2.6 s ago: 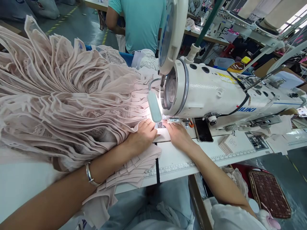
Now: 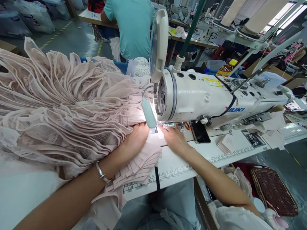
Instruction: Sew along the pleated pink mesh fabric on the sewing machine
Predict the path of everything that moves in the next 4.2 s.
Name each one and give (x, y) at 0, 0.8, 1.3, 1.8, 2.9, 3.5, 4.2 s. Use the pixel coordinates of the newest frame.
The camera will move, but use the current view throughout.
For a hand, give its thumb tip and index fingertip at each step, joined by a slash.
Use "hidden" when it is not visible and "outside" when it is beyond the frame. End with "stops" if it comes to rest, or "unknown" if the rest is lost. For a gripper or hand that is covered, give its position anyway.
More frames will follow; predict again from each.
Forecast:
pink mesh garment piece: hidden (154, 136) (157, 139) (144, 134) (141, 134) (146, 133) (159, 139)
small pink fabric tab: hidden (220, 140) (237, 140) (167, 135) (161, 138) (163, 138) (163, 140)
left hand: (146, 128)/(149, 131) (144, 137)/(152, 134) (149, 140)/(158, 138) (151, 144)/(157, 137) (148, 141)/(157, 135) (154, 145)/(163, 138) (157, 143)/(161, 140)
right hand: (168, 133)/(160, 129) (215, 138)/(217, 138) (233, 134)/(229, 135) (173, 138)/(172, 142) (163, 134)/(163, 136) (163, 133)/(162, 135) (165, 136)/(156, 134)

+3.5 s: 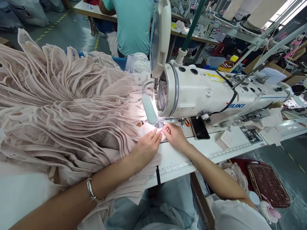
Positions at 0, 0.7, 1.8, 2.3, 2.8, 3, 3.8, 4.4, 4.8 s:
pink mesh garment piece: (146, 130) (159, 136) (162, 134) (161, 134) (158, 134) (157, 135) stops
left hand: (154, 142)/(163, 135) (158, 139)/(161, 136) (155, 138)/(161, 130) (156, 135)/(161, 128) (152, 133)/(153, 135) (151, 131)/(154, 132) (155, 134)/(155, 136) (154, 133)/(154, 137) (150, 135)/(156, 134)
right hand: (163, 129)/(162, 132) (165, 133)/(156, 131) (168, 129)/(157, 126) (167, 129)/(158, 128) (169, 132)/(160, 130) (169, 133)/(157, 130) (169, 132)/(161, 134) (170, 132)/(161, 133) (167, 135)/(159, 138)

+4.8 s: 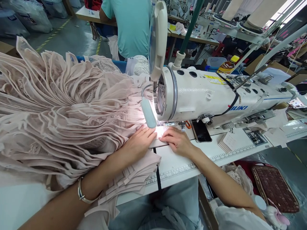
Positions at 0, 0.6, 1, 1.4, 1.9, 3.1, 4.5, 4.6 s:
left hand: (150, 138)/(157, 136) (151, 137)/(156, 136) (154, 136)/(154, 135) (153, 132)/(154, 130) (150, 134)/(151, 137) (152, 129)/(155, 128) (152, 128)/(151, 127) (145, 122)/(145, 124)
right hand: (168, 137)/(160, 141) (169, 136)/(158, 136) (168, 135)/(158, 133) (170, 134)/(159, 128) (168, 132)/(161, 125) (171, 135)/(160, 128) (169, 132)/(161, 131) (172, 132)/(164, 133)

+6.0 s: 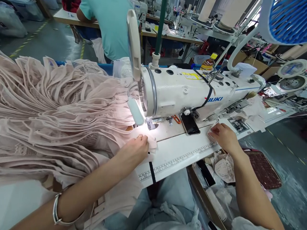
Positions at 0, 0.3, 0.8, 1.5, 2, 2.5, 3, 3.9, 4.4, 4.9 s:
pink mesh garment piece: (146, 137) (142, 131) (138, 136) (143, 134) (138, 131) (137, 131) (152, 137) (153, 134) stops
small pink fabric tab: (214, 132) (221, 127) (156, 133) (155, 134) (153, 134) (153, 134) (154, 137) (155, 134) stops
left hand: (139, 148)/(142, 148) (139, 142)/(143, 144) (127, 147)/(138, 136) (150, 144)/(156, 135) (143, 140)/(153, 134) (148, 140)/(153, 135) (149, 138)/(152, 137) (148, 137)/(154, 132) (148, 136)/(153, 130) (148, 136)/(152, 129)
right hand: (211, 132)/(212, 131) (219, 121)/(217, 125) (164, 127)/(164, 127) (160, 132)/(160, 133) (155, 128)/(155, 131) (155, 130)/(153, 131) (157, 131)/(150, 130) (159, 129)/(149, 129) stops

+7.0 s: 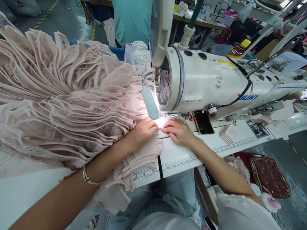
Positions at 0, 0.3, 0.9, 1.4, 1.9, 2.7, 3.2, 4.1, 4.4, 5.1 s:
left hand: (155, 129)/(157, 131) (152, 129)/(157, 129) (150, 126)/(157, 126) (152, 126)/(152, 130) (145, 127)/(150, 126) (149, 121)/(151, 121) (147, 123)/(150, 122) (147, 121)/(149, 122) (147, 121)/(150, 123) (154, 136)/(158, 136)
right hand: (170, 130)/(161, 132) (170, 129)/(160, 130) (171, 127)/(159, 126) (171, 127)/(158, 121) (170, 125)/(160, 122) (172, 128)/(160, 121) (172, 127)/(160, 120) (170, 126)/(159, 120) (169, 124)/(161, 121) (168, 120)/(168, 115)

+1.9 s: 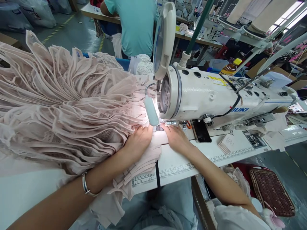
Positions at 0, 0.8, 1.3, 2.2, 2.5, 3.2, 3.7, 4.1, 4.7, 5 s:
left hand: (145, 133)/(149, 132) (149, 127)/(151, 127) (147, 129)/(150, 129) (147, 127)/(149, 129) (147, 127)/(150, 129) (153, 142)/(157, 143) (149, 138)/(156, 135) (146, 138)/(159, 135) stops
right hand: (169, 132)/(160, 129) (171, 135)/(159, 128) (171, 134)/(160, 127) (169, 133)/(159, 127) (168, 131)/(160, 128) (167, 127)/(168, 122) (174, 124)/(178, 117) (198, 134)/(195, 130) (215, 139)/(208, 136) (218, 139)/(208, 138)

